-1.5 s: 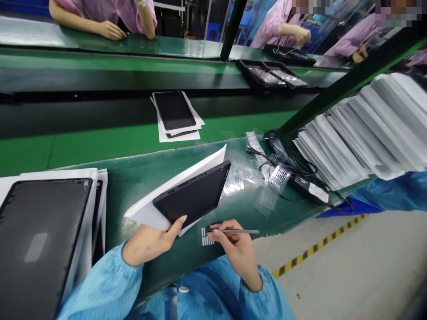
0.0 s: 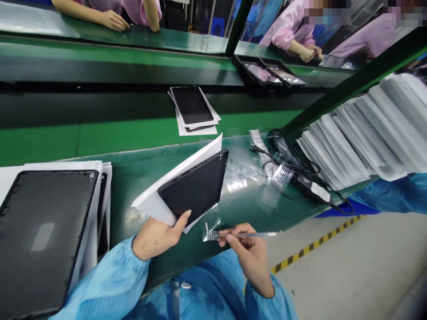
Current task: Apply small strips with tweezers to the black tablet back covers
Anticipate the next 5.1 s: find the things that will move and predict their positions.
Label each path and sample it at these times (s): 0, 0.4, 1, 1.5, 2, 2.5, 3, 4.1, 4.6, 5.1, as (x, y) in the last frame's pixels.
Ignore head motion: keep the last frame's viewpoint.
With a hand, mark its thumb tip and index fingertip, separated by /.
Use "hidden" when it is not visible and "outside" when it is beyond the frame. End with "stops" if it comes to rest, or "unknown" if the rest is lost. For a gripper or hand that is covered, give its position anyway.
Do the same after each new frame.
metal tweezers: (247, 235) (248, 216) (247, 218) (245, 218) (249, 218) (247, 217) (247, 219) (237, 236) (238, 234) (237, 230)
black tablet cover with white sheet: (195, 188) (195, 190) (199, 193) stops
left hand: (190, 213)/(191, 206) (190, 216)/(193, 213) (186, 223)/(191, 216) (184, 222)/(192, 217) stops
right hand: (230, 235)/(233, 237) (230, 210)/(234, 212) (227, 206)/(229, 210) (226, 207)/(229, 211) (230, 208)/(232, 211) (227, 207)/(231, 210) (227, 208)/(230, 211) (217, 229)/(219, 231) (217, 228)/(221, 232) (216, 226)/(219, 229)

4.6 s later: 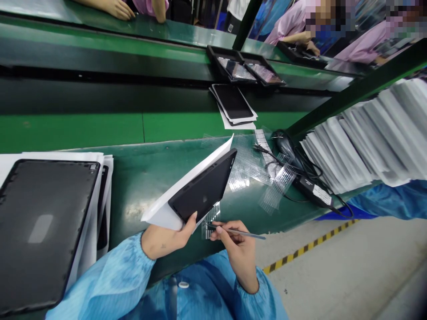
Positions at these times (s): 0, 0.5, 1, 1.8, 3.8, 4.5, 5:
metal tweezers: (240, 233) (240, 229) (250, 238) (235, 226) hidden (259, 229) (253, 230)
black tablet cover with white sheet: (204, 188) (203, 188) (199, 187) (194, 185) (177, 202) stops
black tablet cover with white sheet: (41, 228) (41, 228) (41, 228) (41, 228) (39, 241) (156, 205) (217, 186)
left hand: (186, 222)/(199, 212) (186, 221)/(197, 214) (191, 217)/(194, 210) (196, 220)/(195, 211) outside unknown
right hand: (220, 227)/(224, 230) (219, 224)/(221, 227) (230, 233)/(233, 234) (215, 219)/(219, 222) unknown

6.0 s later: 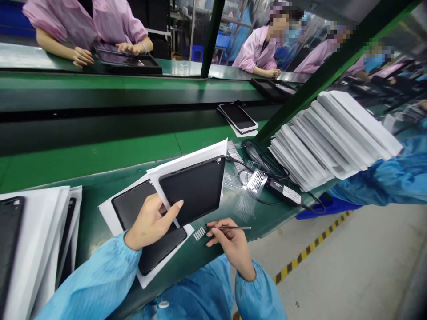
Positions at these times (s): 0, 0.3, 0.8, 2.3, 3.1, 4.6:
metal tweezers: (230, 228) (230, 227) (228, 229) (226, 233) (235, 235) (244, 221)
black tablet cover with white sheet: (194, 188) (203, 191) stops
left hand: (181, 204)/(179, 206) (189, 203)/(185, 207) (190, 204)/(182, 212) (190, 203)/(189, 207) (190, 204)/(189, 208) (190, 206)/(191, 211)
right hand: (214, 227)/(216, 228) (214, 226)/(215, 229) (213, 229)/(214, 231) (210, 234)/(212, 236) (218, 234)/(221, 236) (228, 213)/(232, 216)

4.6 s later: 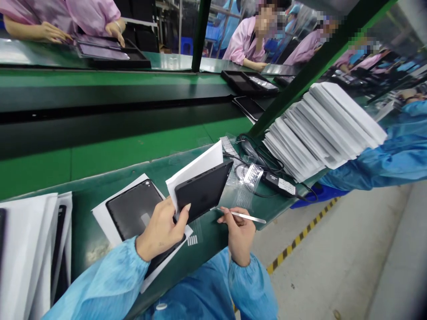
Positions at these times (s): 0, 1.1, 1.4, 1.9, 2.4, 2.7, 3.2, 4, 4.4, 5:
metal tweezers: (243, 216) (240, 216) (239, 219) (238, 222) (225, 242) stops
left hand: (189, 206)/(190, 210) (188, 204)/(192, 203) (188, 205)/(190, 207) (188, 206)/(182, 219) (187, 207)/(183, 219) (188, 207)/(180, 222) (187, 208)/(179, 221) (187, 207)/(184, 218) stops
right hand: (227, 209)/(230, 211) (223, 208)/(226, 212) (224, 210)/(227, 213) (223, 215)/(226, 217) (206, 240)/(209, 240) (205, 240)/(209, 240) (204, 240)/(208, 241) (203, 241)/(208, 242) (205, 243)/(211, 243) (201, 241)/(206, 243)

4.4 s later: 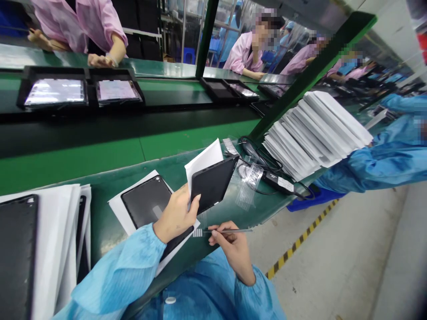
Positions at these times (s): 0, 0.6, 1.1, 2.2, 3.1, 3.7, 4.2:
metal tweezers: (230, 231) (229, 230) (213, 238) (228, 225) (224, 229) (223, 229) (233, 224)
black tablet cover with white sheet: (213, 184) (213, 183) (213, 183) (215, 184) (216, 183) (214, 185) (161, 187)
left hand: (199, 196)/(196, 205) (199, 197)/(197, 205) (200, 196)/(200, 201) (200, 198)/(206, 187) (200, 200)/(199, 206) (199, 199)/(204, 198) (147, 189)/(145, 179)
right hand: (214, 230)/(218, 232) (210, 229)/(213, 232) (209, 240)/(203, 239) (210, 216)/(211, 218) (206, 219)/(207, 221) (209, 220)/(206, 220) (221, 217)/(219, 216)

